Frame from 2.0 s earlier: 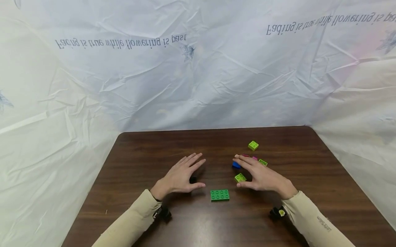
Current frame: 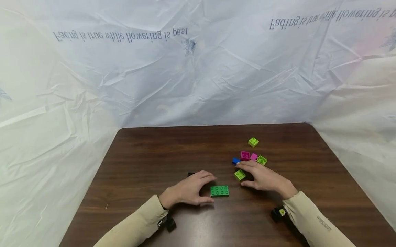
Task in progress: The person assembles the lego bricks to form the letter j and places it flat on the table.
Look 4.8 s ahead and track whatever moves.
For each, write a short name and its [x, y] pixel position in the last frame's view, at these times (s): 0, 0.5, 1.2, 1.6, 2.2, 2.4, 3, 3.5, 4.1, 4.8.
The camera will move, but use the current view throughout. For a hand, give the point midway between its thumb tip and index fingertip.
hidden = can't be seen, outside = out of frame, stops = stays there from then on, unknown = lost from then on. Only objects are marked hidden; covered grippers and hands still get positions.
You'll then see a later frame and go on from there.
lime green square brick: [240, 175] [240, 175] [240, 175] [239, 175] [239, 175] [240, 176] [238, 177] [238, 180] [236, 183] [235, 186]
right hand: [241, 177] [240, 178] [240, 178] [239, 178] [239, 178] [239, 178] [238, 180] [236, 183] [235, 186] [232, 189]

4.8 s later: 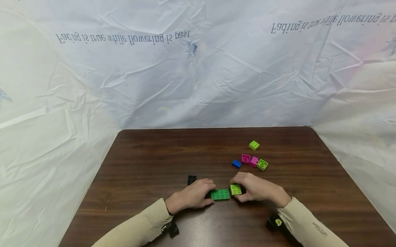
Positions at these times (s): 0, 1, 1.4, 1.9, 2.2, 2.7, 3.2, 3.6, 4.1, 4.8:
right hand: [233, 192] [231, 197] [231, 197] [231, 196] [230, 196] [228, 195] [228, 195] stops

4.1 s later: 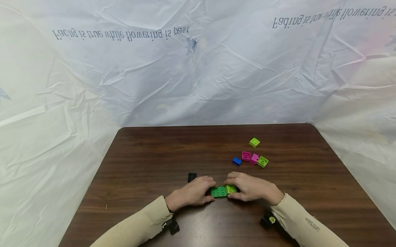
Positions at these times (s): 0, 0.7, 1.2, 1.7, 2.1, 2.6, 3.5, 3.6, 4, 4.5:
left hand: [217, 198] [217, 198] [217, 198] [217, 198] [217, 198] [217, 198] [218, 194] [217, 192] [211, 184] [205, 178]

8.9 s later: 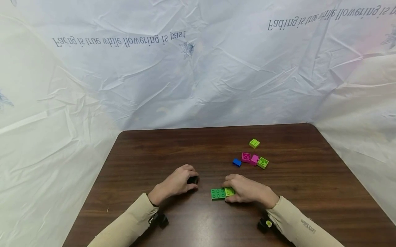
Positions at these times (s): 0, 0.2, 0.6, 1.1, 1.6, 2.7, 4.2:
black square brick: [193, 180] [193, 180] [196, 183] [200, 188] [203, 193] [208, 195] [212, 193]
left hand: [199, 183] [200, 183] [203, 187] [208, 191] [211, 197] [215, 199] [218, 197]

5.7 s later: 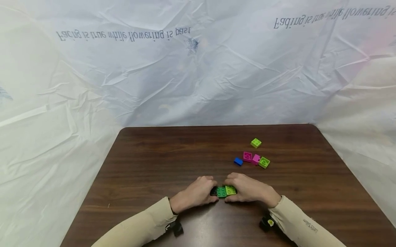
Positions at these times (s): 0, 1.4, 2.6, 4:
right hand: [225, 195] [249, 154] [258, 155] [254, 160]

